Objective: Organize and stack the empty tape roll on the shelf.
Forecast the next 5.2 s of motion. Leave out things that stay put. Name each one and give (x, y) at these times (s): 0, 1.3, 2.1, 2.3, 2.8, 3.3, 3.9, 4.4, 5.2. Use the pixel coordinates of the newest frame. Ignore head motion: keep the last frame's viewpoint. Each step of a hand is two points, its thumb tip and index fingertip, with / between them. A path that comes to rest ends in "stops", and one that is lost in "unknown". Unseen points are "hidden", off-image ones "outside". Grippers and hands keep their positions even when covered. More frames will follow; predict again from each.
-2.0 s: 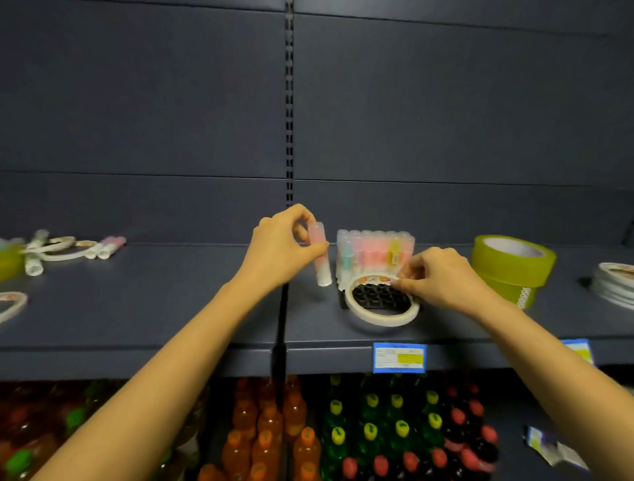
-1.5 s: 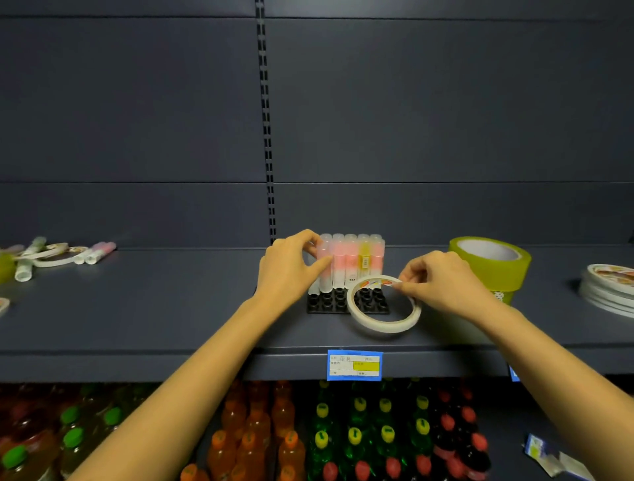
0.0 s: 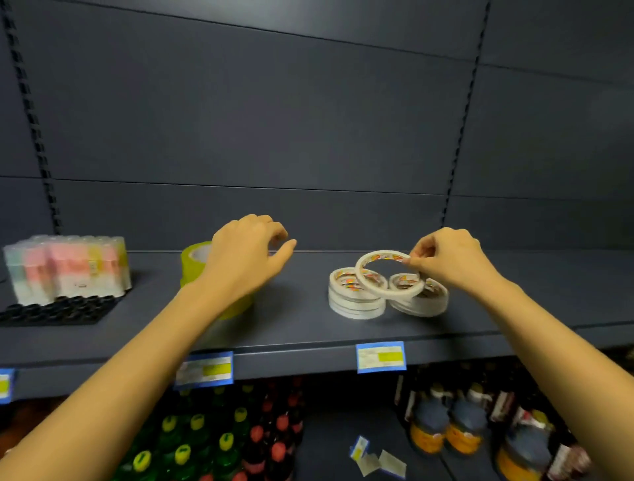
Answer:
thin white tape roll: (390, 274) hidden hidden hidden hidden hidden hidden (413, 284) (413, 284)
thin white tape roll: outside outside outside outside outside outside outside outside (368, 337)
thin white tape roll: hidden outside outside outside outside outside outside outside (251, 288)
left hand: (296, 232)/(288, 232) outside outside outside outside outside outside outside (241, 264)/(207, 277)
right hand: (400, 256)/(407, 265) outside outside outside outside outside outside outside (394, 314)/(418, 320)

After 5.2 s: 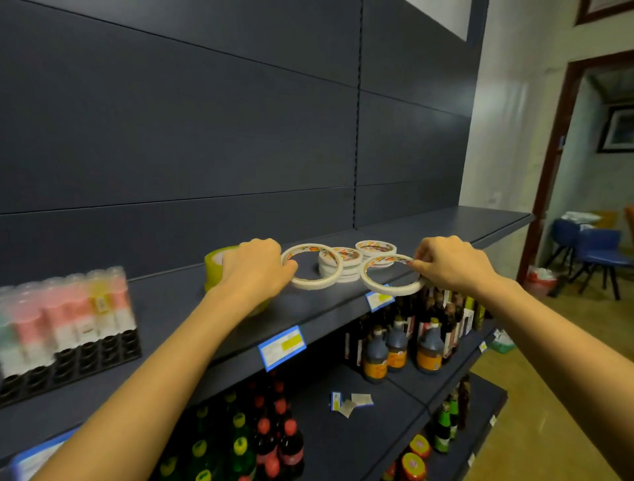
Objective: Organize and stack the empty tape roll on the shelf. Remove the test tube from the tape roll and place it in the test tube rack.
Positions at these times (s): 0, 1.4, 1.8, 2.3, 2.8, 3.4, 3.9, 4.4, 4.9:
thin white tape roll: (392, 275) (377, 242) stops
thin white tape roll: (312, 266) (339, 252) stops
left hand: (290, 253)/(273, 268) (285, 248)/(273, 258) (97, 381)/(48, 420) unknown
right hand: (405, 256)/(414, 256) (327, 230)/(322, 229) (197, 314)/(184, 315) outside unknown

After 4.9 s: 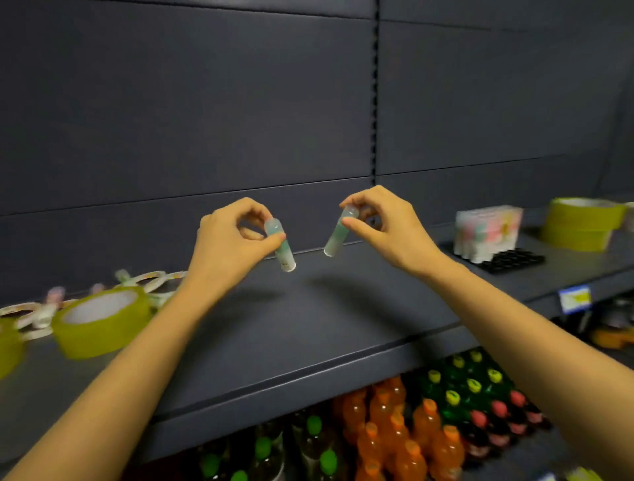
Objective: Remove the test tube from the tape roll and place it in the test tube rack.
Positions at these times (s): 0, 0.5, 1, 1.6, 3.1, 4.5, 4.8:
teal test tube: (280, 245) (496, 244) (521, 236) (505, 237) hidden hidden hidden
teal test tube: (340, 232) (549, 231) (566, 229) (539, 227) hidden hidden hidden
pink test tube: (60, 427) (60, 427) (60, 427) (60, 427) (60, 427) outside (49, 298)
left hand: (280, 233)/(272, 227) (497, 236)/(497, 225) (534, 228)/(526, 219) (518, 218)/(500, 213) outside outside outside
right hand: (345, 218)/(342, 206) (552, 217)/(545, 207) (566, 218)/(558, 208) (527, 217)/(527, 207) (304, 374)/(285, 374) outside (65, 272)/(60, 263)

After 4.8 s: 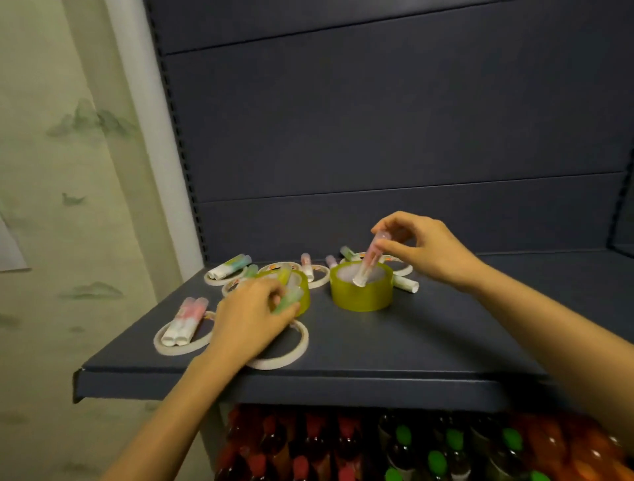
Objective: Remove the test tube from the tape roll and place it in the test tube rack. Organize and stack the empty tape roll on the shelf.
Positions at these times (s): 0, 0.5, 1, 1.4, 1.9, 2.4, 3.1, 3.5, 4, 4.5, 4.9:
green test tube: (288, 300) (460, 284) outside outside outside outside outside outside hidden hidden hidden
pink test tube: (371, 259) (596, 309) outside outside outside outside outside outside outside hidden hidden
left hand: (299, 298)/(286, 296) (472, 276)/(460, 263) outside outside outside outside outside outside outside outside (527, 384)/(484, 383)
right hand: (376, 241)/(370, 233) (594, 279)/(590, 263) outside outside outside outside outside outside outside outside (542, 305)/(516, 295)

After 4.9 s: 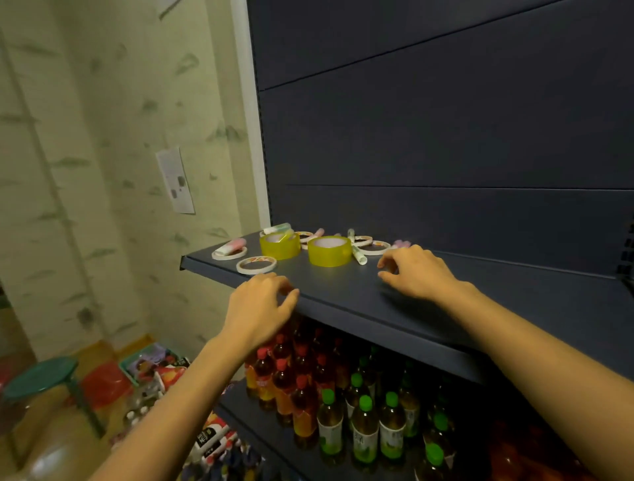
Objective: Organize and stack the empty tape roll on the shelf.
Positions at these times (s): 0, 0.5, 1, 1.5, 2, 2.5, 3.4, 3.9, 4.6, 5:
wide yellow tape roll: (330, 251) (330, 251) (330, 252) (339, 248) (469, 264) outside outside outside hidden hidden
green test tube: (359, 255) (359, 255) (366, 250) (404, 257) (615, 317) outside outside stops
left hand: (298, 284)/(293, 285) (304, 238)/(300, 242) (316, 227)/(310, 230) (326, 232)/(318, 234) (442, 238)/(429, 247) (615, 279)/(587, 289) outside outside unknown
right hand: (377, 268)/(376, 263) (353, 242)/(361, 236) (360, 248)/(368, 233) (394, 242)/(409, 236) (602, 290)/outside outside outside unknown

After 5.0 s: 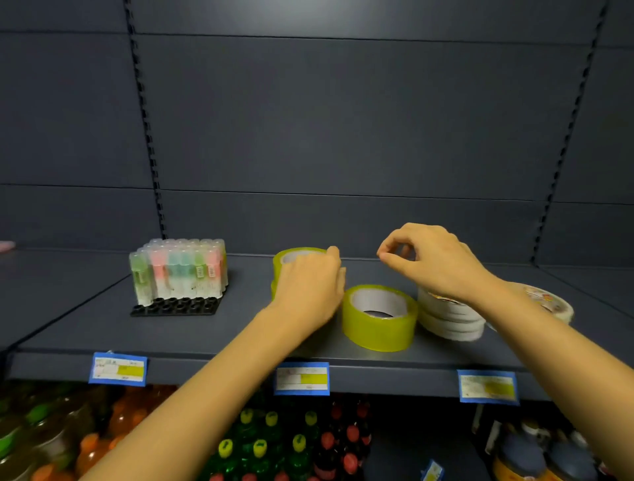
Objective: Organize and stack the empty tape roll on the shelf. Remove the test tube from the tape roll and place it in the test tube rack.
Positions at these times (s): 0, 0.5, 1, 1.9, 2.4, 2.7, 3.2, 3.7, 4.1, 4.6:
pink test tube: outside outside outside outside outside outside outside (27, 277) (109, 292) (153, 281)
pink test tube: outside outside outside outside outside outside outside outside (43, 277) (115, 278)
left hand: (342, 260)/(330, 259) outside outside outside outside outside outside outside (67, 267)/(63, 260) (128, 264)/(133, 254)
right hand: (378, 251)/(377, 257) (110, 267)/(110, 273) outside outside outside/(6, 229) outside/(1, 219) outside (23, 261)/(57, 244) (110, 270)/(131, 268) (155, 264)/(170, 257)

